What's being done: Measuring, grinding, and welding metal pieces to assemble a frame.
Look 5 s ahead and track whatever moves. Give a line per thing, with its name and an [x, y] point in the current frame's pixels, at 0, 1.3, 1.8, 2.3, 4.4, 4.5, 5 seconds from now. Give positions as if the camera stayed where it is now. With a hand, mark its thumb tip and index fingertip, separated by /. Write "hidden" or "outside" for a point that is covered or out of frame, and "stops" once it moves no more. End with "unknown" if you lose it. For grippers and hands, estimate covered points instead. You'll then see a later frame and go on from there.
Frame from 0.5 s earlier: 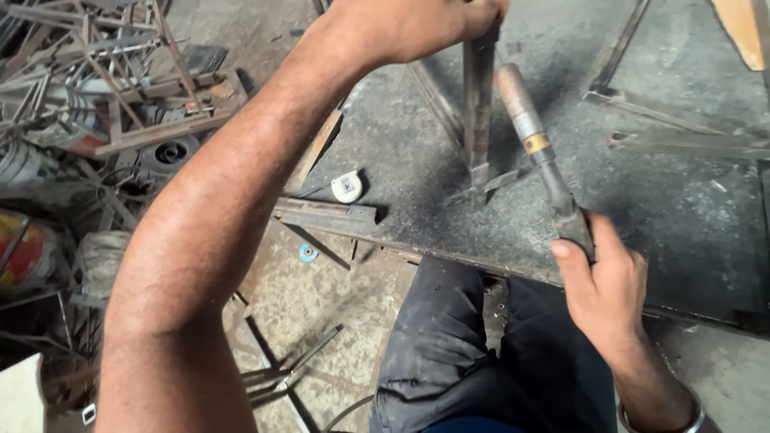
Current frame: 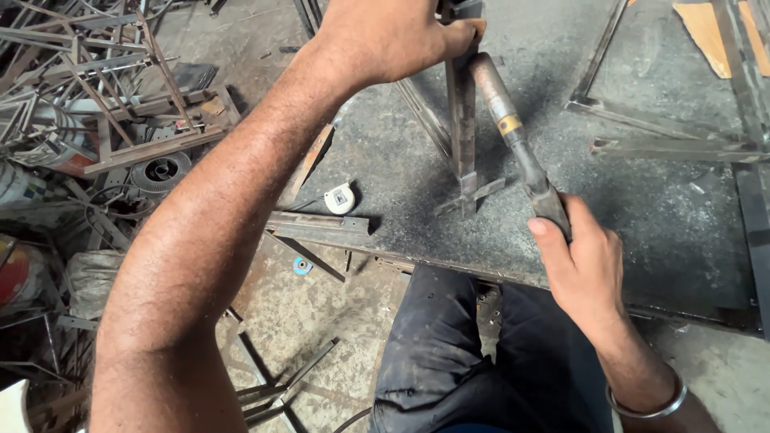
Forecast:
MIG welding torch: [527, 162] [542, 224] [398, 388] [380, 385] [401, 338] stops
short square metal tube piece: [463, 12] hidden hidden hidden [405, 31] [403, 25] [403, 25]
right hand: [533, 217]/[549, 202] [576, 290]/[577, 273] [450, 408]/[448, 368] [435, 390]/[433, 350] [400, 56]/[420, 46] [401, 60]/[421, 48] [405, 62]/[423, 44]

